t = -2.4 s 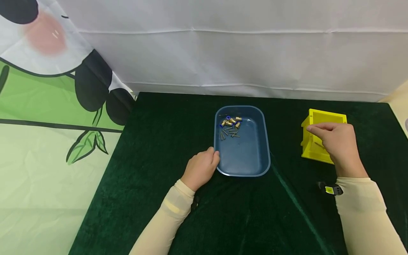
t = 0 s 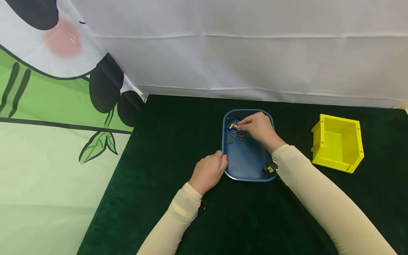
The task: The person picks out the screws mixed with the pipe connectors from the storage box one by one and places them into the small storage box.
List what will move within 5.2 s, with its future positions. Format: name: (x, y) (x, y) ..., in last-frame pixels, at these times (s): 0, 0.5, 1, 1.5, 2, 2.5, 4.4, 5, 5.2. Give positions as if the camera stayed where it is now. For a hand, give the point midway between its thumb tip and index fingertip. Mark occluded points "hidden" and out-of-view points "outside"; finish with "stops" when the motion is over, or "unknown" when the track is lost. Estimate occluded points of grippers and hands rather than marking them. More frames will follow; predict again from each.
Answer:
small metal screw: hidden hidden hidden hidden hidden hidden (328, 138) (333, 148) (334, 152)
right hand: (231, 126) (230, 133) (230, 133) (227, 134) (228, 136) (228, 137) (318, 134) (322, 138) (308, 137)

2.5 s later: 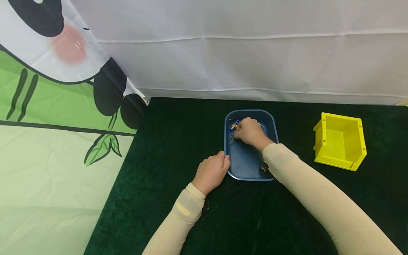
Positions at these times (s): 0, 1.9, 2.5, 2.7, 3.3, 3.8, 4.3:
small metal screw: hidden (329, 132) (334, 143) (336, 146) (342, 157) stops
right hand: (230, 136) (319, 129) (323, 133) (310, 132) (265, 125) (258, 127) (252, 126)

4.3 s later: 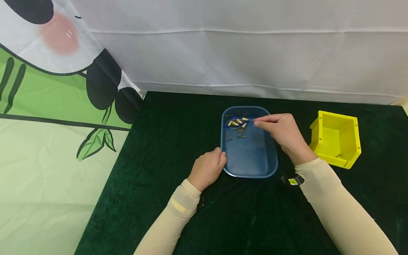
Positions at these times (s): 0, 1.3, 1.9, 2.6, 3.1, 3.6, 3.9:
right hand: (249, 122) (238, 126) (232, 117) (233, 128) stops

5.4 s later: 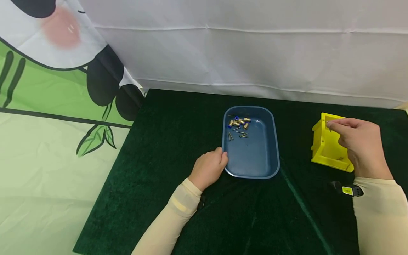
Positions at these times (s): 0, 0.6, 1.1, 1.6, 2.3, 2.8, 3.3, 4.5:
small metal screw: (326, 123) hidden hidden (326, 158) stops
right hand: (320, 122) (325, 129) (297, 124) (259, 119) (245, 124) (244, 128) (243, 127) (236, 118)

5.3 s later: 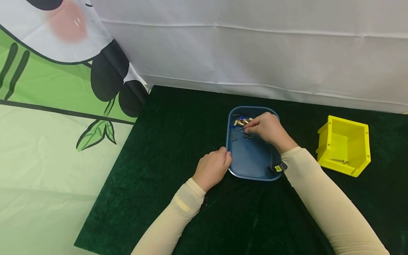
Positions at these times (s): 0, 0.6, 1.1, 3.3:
right hand: (240, 130) (239, 135) (238, 136) (323, 137)

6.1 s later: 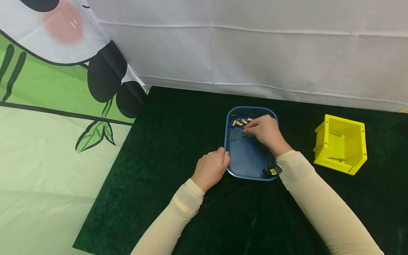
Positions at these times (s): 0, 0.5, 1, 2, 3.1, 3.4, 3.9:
small metal screw: (246, 137) hidden hidden hidden (280, 123) (308, 128) (332, 139)
right hand: (239, 129) (235, 134) (234, 134) (231, 135) (275, 125) (301, 130) (329, 139)

